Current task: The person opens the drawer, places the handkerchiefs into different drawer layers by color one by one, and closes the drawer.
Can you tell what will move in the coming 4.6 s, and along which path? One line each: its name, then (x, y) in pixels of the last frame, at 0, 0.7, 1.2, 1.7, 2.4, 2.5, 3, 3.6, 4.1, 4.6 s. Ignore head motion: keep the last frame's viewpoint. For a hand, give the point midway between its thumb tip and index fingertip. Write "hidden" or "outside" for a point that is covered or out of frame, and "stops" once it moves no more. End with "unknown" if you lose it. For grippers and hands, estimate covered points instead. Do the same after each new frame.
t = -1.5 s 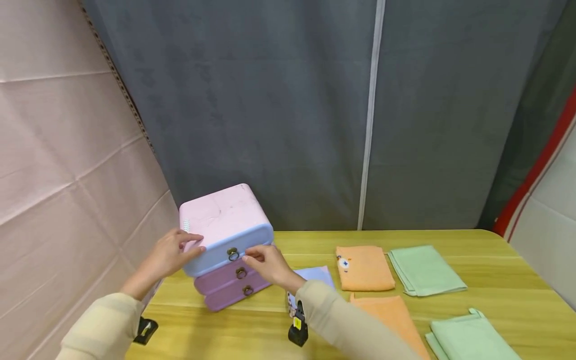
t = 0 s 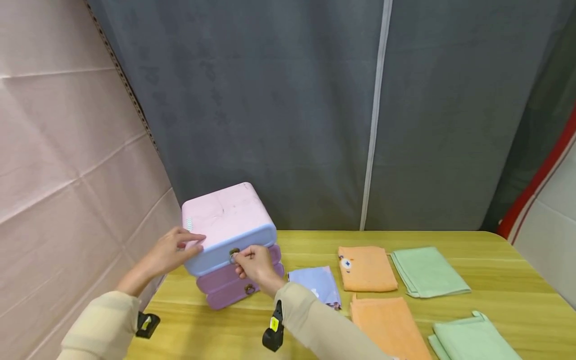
blue drawer with ring pull: (230, 249) (232, 254) (234, 256) (234, 258) (236, 263) (236, 265) (238, 272) (237, 276) stops
right hand: (232, 260) (238, 268) (242, 273) (244, 280) (247, 291) (246, 294) (250, 308) (248, 317) (252, 321) (253, 322)

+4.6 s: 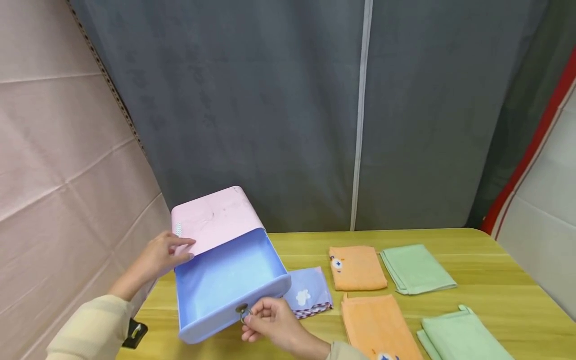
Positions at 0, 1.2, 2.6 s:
right hand: (245, 324) (248, 325) (363, 293)

